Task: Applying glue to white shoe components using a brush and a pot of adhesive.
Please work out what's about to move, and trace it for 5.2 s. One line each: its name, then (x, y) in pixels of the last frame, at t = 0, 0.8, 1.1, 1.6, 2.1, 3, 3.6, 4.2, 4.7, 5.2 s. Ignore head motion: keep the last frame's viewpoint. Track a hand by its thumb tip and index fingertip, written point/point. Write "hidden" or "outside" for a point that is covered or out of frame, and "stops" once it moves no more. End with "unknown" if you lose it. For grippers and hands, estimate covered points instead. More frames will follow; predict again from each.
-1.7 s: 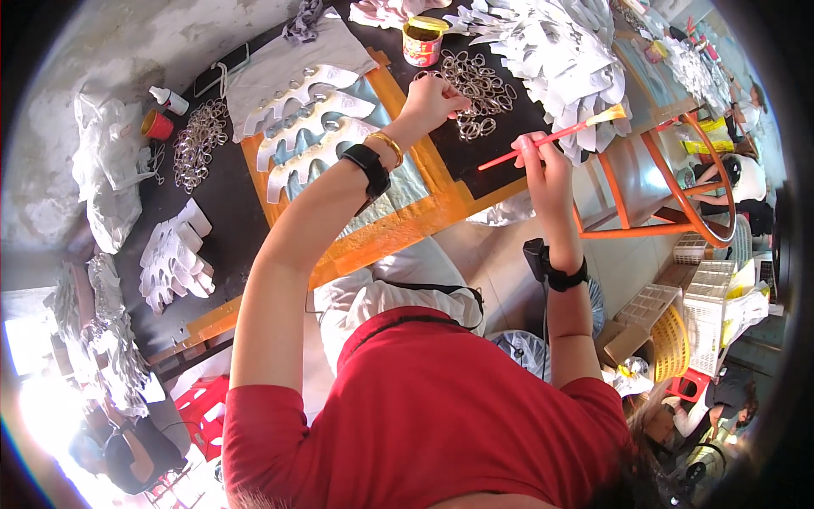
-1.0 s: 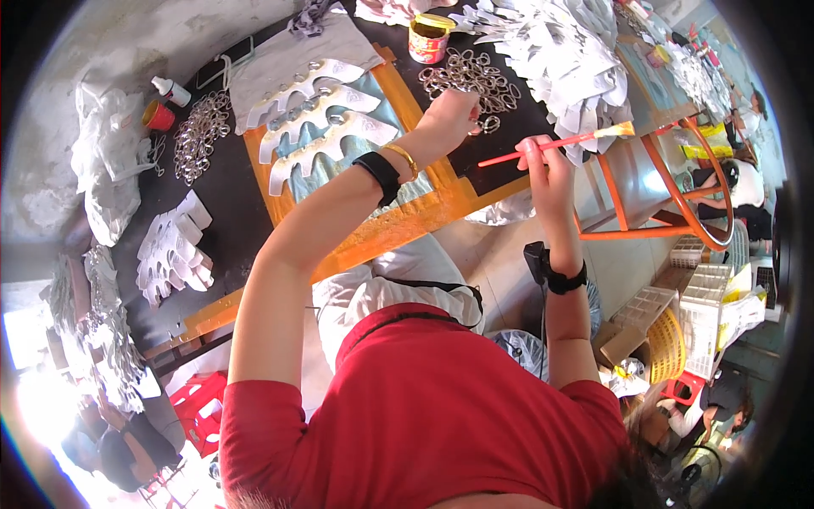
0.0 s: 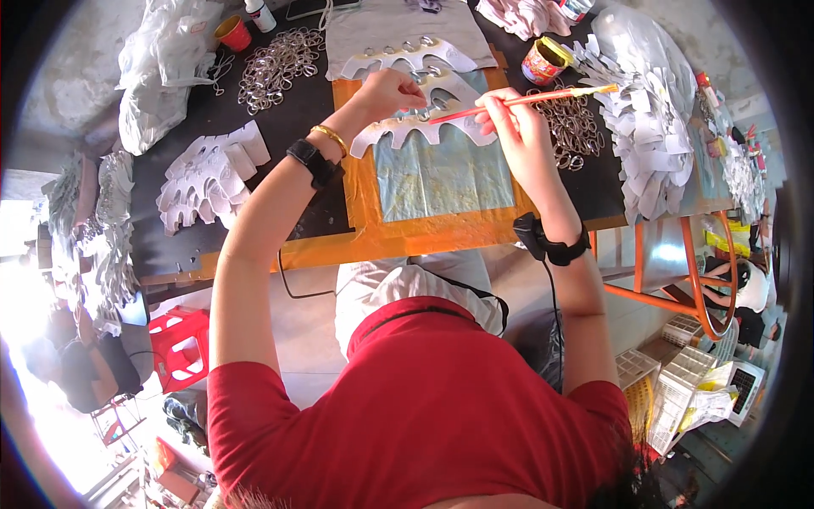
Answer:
red-handled glue brush: (524, 101) (509, 102) (512, 103) (517, 103) (538, 118) (531, 125) (527, 133) (522, 132) (524, 137) (534, 142)
silver metal ring: hidden hidden hidden hidden (313, 67) (383, 85) (400, 114) stops
left hand: (422, 104)/(420, 102) (424, 106)/(420, 103) (424, 107)/(420, 104) (417, 89)/(409, 86) (315, 63)/(317, 62) (379, 79)/(378, 79) (402, 110)/(399, 106) (399, 111)/(398, 104) (314, 60)/(315, 56) (326, 59)/(324, 50)

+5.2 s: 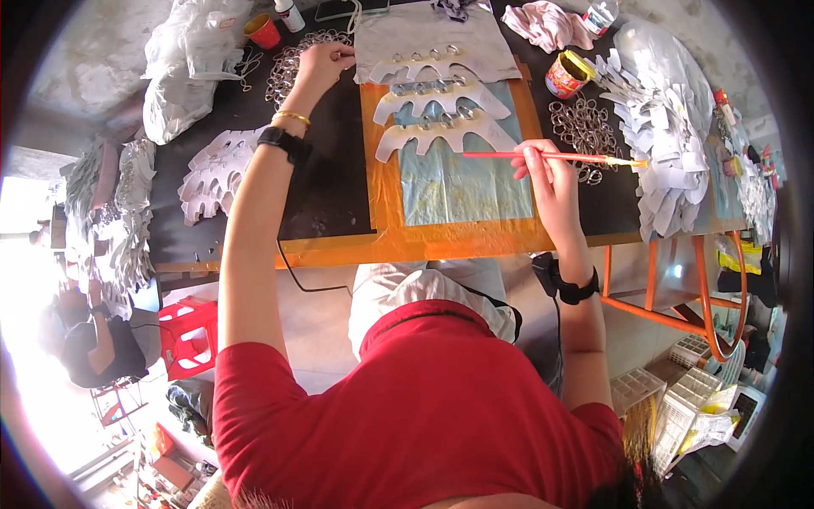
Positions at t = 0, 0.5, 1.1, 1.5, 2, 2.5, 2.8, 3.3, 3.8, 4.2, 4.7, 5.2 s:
red-handled glue brush: (555, 155) (550, 161) (550, 162) (549, 164) (549, 169) (555, 164) (592, 153) (678, 122) (639, 101) (618, 87) (629, 88) (629, 113)
silver metal ring: (350, 57) (402, 118) (403, 125) stops
left hand: (352, 64)/(351, 54) (405, 110)/(405, 107) (403, 118)/(398, 115) (404, 119)/(400, 113) (406, 114)/(404, 107) (403, 127)/(399, 115) (399, 138)/(395, 133) (427, 222)/(426, 189) (449, 213)/(441, 170) (450, 214)/(441, 172) unknown
right hand: (524, 148)/(515, 152) (523, 155)/(513, 159) (523, 156)/(514, 160) (521, 160)/(512, 163) (520, 164)/(511, 165) (523, 161)/(516, 164) (591, 154)/(625, 124) (660, 115)/(650, 91) (618, 80)/(608, 83) (592, 72)/(584, 74) (607, 73)/(602, 81) (632, 102)/(621, 105)

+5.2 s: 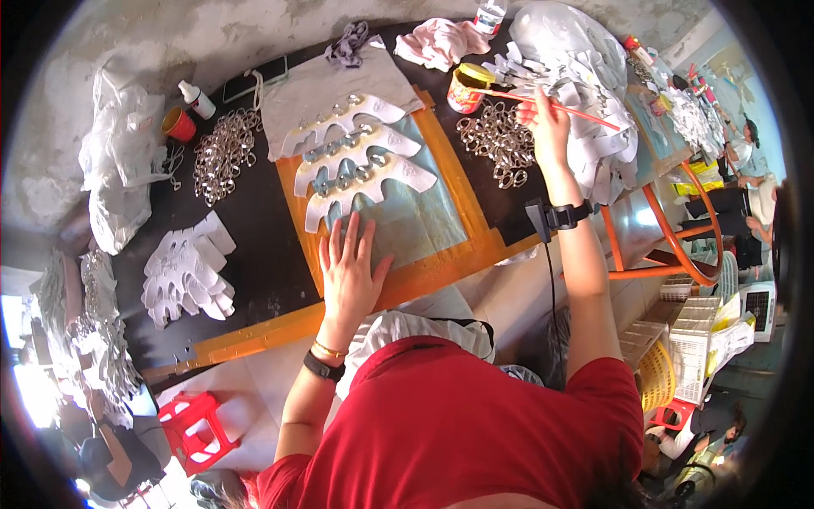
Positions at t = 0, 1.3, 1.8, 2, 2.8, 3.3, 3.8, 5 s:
red-handled glue brush: (539, 103) (560, 96) (463, 180) (461, 179) (458, 189) (462, 183) (453, 204) (434, 220)
left hand: (388, 257)/(371, 222) (406, 245)/(390, 211) (411, 242)/(393, 208) (411, 241)/(393, 208) (412, 242)/(394, 209) (412, 242)/(394, 209) (412, 242)/(394, 209) (386, 242)/(367, 210)
right hand: (539, 92)/(530, 98) (571, 94)/(557, 92) (431, 181)/(429, 182) (432, 179)/(430, 180) (425, 187)/(427, 189) (433, 181)/(435, 180) (438, 202)/(430, 197) (419, 215)/(411, 207)

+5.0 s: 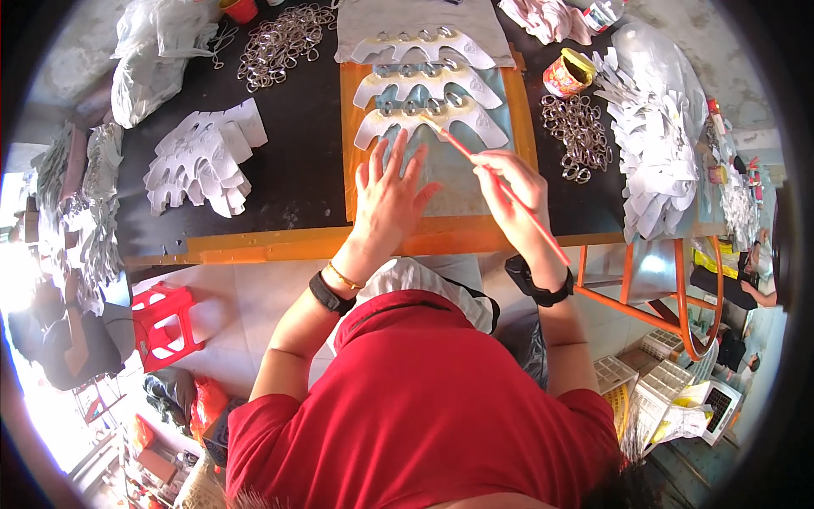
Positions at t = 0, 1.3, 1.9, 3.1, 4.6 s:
red-handled glue brush: (497, 182) (484, 177) (542, 142) (491, 158) (632, 103)
right hand: (483, 170)/(479, 159) (469, 168)/(463, 158) (546, 133)/(529, 126) (465, 147)/(458, 141) (622, 89)/(616, 91)

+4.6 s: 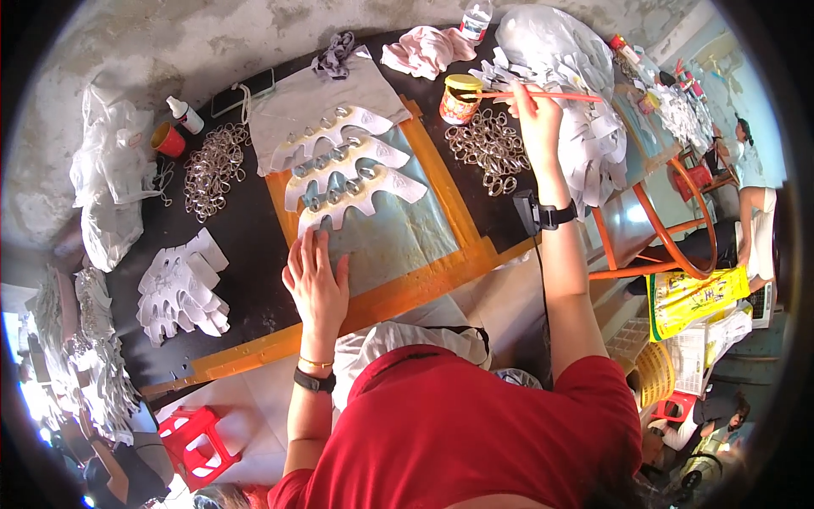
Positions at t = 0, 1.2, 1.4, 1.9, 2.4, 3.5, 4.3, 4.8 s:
red-handled glue brush: (527, 94) (526, 109) (512, 113) (412, 216) (405, 209) (393, 210) (497, 178) (492, 192)
right hand: (511, 87)/(509, 92) (526, 99)/(514, 102) (524, 104)/(509, 107) (384, 214)/(378, 207) (378, 209)/(374, 205) (371, 212)/(366, 209) (522, 180)/(500, 171) (517, 203)/(495, 193)

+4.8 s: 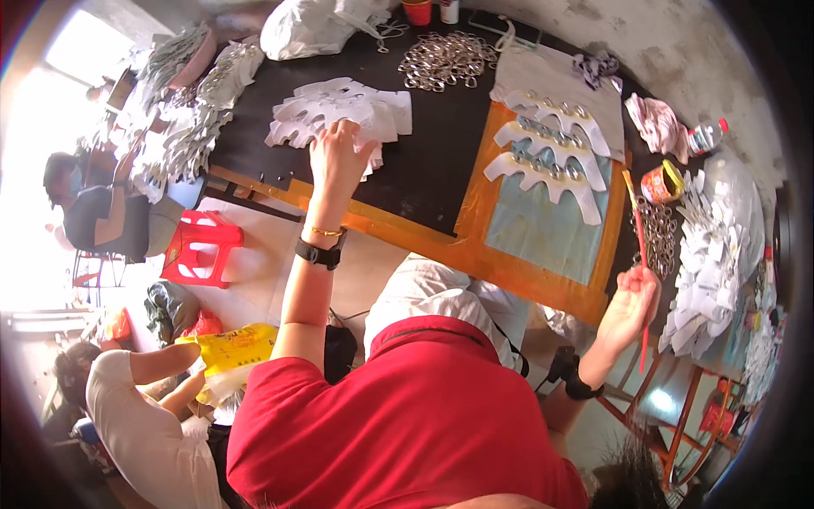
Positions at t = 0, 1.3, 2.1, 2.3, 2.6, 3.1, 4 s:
red-handled glue brush: (642, 265) (612, 304) (695, 279) (718, 256) (704, 222) (707, 230) (683, 239)
white scalloped shoe component: (341, 117) (541, 220) stops
left hand: (376, 146)/(355, 130) (570, 270)/(579, 242) (478, 218)/(487, 211) (479, 218)/(488, 211) (479, 220)/(486, 213) (477, 219)/(485, 211) (479, 224)/(485, 218)
right hand: (651, 288)/(643, 268) (601, 300)/(598, 290) (694, 269)/(693, 262) (716, 242)/(709, 240) (695, 206)/(689, 208) (703, 212)/(694, 217) (689, 237)/(683, 236)

